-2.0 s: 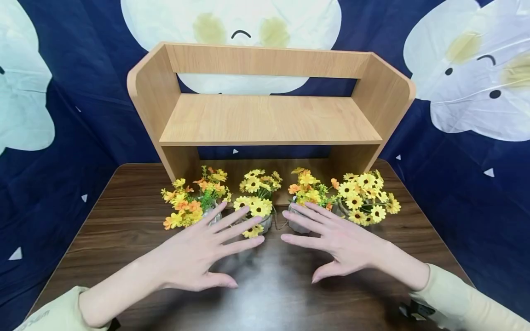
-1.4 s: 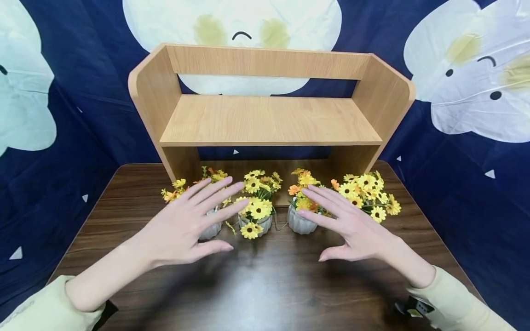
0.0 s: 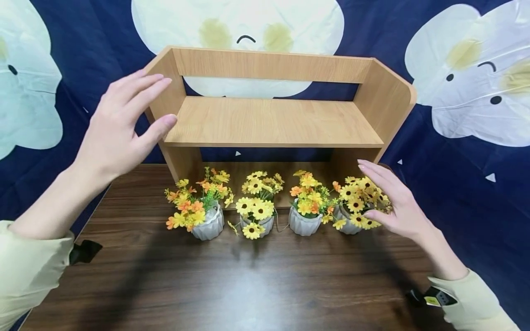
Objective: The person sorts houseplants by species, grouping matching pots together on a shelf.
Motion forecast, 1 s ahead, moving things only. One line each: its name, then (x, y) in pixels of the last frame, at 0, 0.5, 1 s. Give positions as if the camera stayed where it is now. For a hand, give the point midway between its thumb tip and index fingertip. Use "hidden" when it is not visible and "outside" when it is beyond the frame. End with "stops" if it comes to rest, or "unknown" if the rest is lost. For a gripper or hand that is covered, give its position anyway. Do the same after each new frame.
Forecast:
left hand: (164, 100) (144, 75) (134, 67)
right hand: (359, 193) (374, 186) (390, 182)

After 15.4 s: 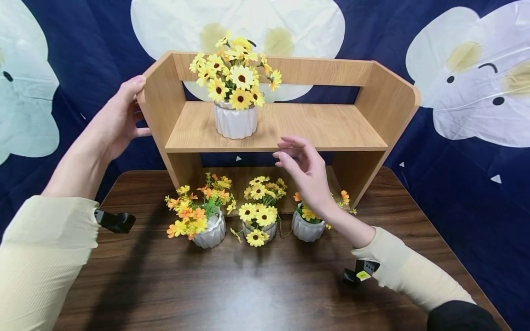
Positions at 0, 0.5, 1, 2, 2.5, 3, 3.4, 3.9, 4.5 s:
right hand: (275, 147) (269, 177) (264, 200) (268, 220) (263, 219) (263, 218) (269, 219) (271, 217) (263, 211)

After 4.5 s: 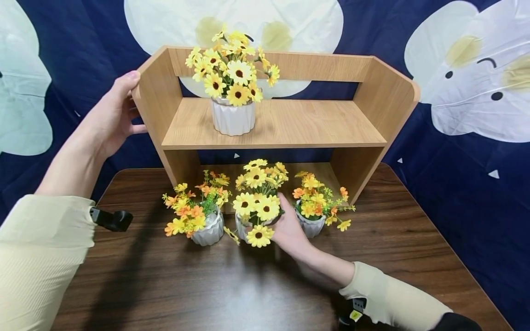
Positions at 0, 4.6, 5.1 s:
white pot of yellow daisies: (258, 204) (321, 88) (321, 88)
right hand: (262, 209) (311, 94) (311, 94)

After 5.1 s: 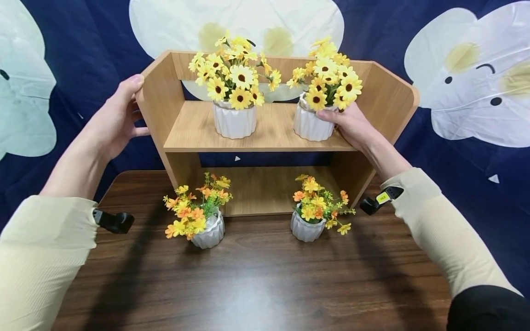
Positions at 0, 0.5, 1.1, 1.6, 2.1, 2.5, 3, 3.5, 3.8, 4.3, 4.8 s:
right hand: (312, 98) (312, 99) (321, 103) (334, 114) (351, 125) (356, 141) (356, 159) (353, 182) (349, 192) (338, 208) (332, 217)

